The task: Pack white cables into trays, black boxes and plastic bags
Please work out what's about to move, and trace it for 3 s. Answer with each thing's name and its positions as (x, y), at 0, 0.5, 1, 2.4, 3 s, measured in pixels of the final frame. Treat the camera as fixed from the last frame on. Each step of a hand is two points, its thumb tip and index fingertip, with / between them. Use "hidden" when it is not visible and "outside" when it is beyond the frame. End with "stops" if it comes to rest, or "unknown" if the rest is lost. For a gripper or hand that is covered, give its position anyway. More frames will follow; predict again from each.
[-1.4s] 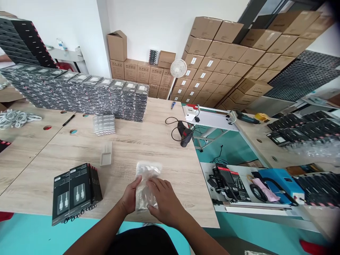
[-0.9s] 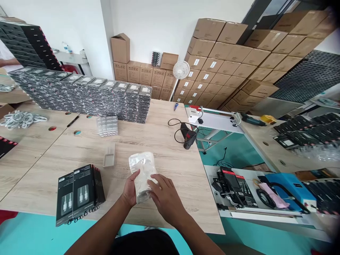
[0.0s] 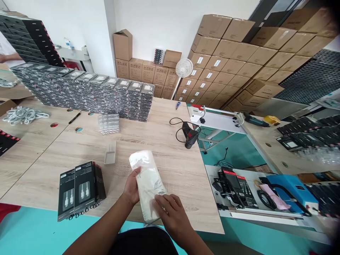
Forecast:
stack of clear plastic bags: (148, 184) (152, 195) (147, 185) (160, 213) (159, 197)
left hand: (143, 167)/(154, 167) (148, 172)/(158, 173) (138, 165)/(151, 168) (144, 212)/(148, 207) unknown
right hand: (163, 210)/(152, 201) (154, 184)/(151, 180) (168, 221)/(157, 217) (170, 198)/(170, 199) (170, 186)/(168, 187)

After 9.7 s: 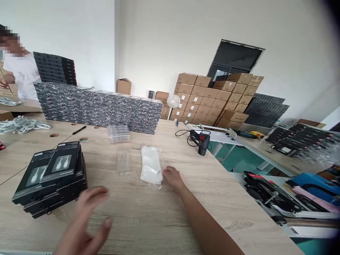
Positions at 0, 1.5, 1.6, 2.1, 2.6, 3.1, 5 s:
black cable box: (62, 161) (62, 161) (62, 161) (62, 161) (62, 161) (62, 161) (152, 168)
left hand: (105, 211)/(103, 192) (154, 176)/(155, 176) (151, 173)/(153, 174) (156, 171)/(158, 173) (152, 173)/(156, 172) (150, 171)/(155, 168) unknown
right hand: (164, 165)/(165, 167) (159, 169)/(160, 169) (159, 169)/(160, 169) (161, 173)/(158, 169) (162, 175)/(158, 173) (161, 173)/(157, 172) (158, 181)/(145, 153)

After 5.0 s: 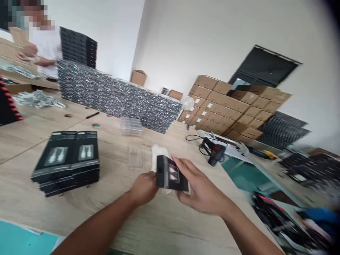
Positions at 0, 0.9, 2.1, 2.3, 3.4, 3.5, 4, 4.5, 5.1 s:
black cable box: (172, 174) outside outside (218, 242) (206, 239) (202, 237) (213, 242) (212, 243) (209, 244)
clear plastic bag: hidden (204, 244) (224, 220) (222, 224) (209, 236) (205, 237) (217, 244) (217, 245) (213, 248)
right hand: (179, 190)/(170, 157) outside outside/(242, 250) outside/(231, 231) (223, 254)/(214, 226) (214, 253)/(208, 229) (232, 254)/(236, 223) outside/(232, 247) outside/(237, 235)

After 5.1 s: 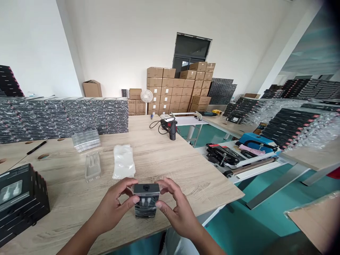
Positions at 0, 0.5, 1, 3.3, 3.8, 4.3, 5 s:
black cable box: (146, 200) (135, 188) (126, 174) hidden hidden (200, 179) (200, 179)
black cable box: (12, 188) (12, 188) (12, 188) (12, 188) (44, 189) (118, 211) (170, 173)
clear plastic bag: (146, 200) (140, 191) (134, 178) hidden hidden (199, 177) (199, 177)
left hand: (136, 197)/(138, 182) (122, 171)/(121, 172) (111, 171)/(110, 169) outside (30, 219)/(50, 200) (82, 234)/(95, 221) (120, 161)/(121, 165)
right hand: (160, 201)/(160, 181) (160, 207)/(156, 192) (152, 196)/(148, 196) unknown

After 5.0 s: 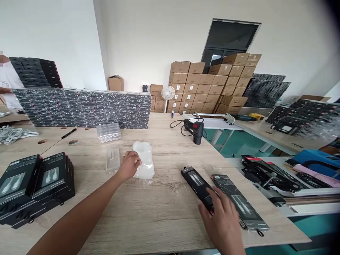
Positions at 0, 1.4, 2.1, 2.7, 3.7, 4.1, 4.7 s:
black cable box: (199, 188) (204, 190) (204, 190) outside outside outside outside
clear plastic bag: (143, 164) (165, 187) (166, 192) (169, 204) (179, 173) (180, 187) (181, 201)
left hand: (140, 161)/(141, 165) (154, 195)/(158, 194) (161, 208)/(162, 210) (163, 221)/(166, 221) (198, 187)/(184, 171) (173, 217)/(181, 223) (173, 239)/(181, 246)
right hand: (200, 200)/(203, 190) (172, 199)/(170, 197) (186, 200)/(183, 190) outside/(222, 237) outside unknown

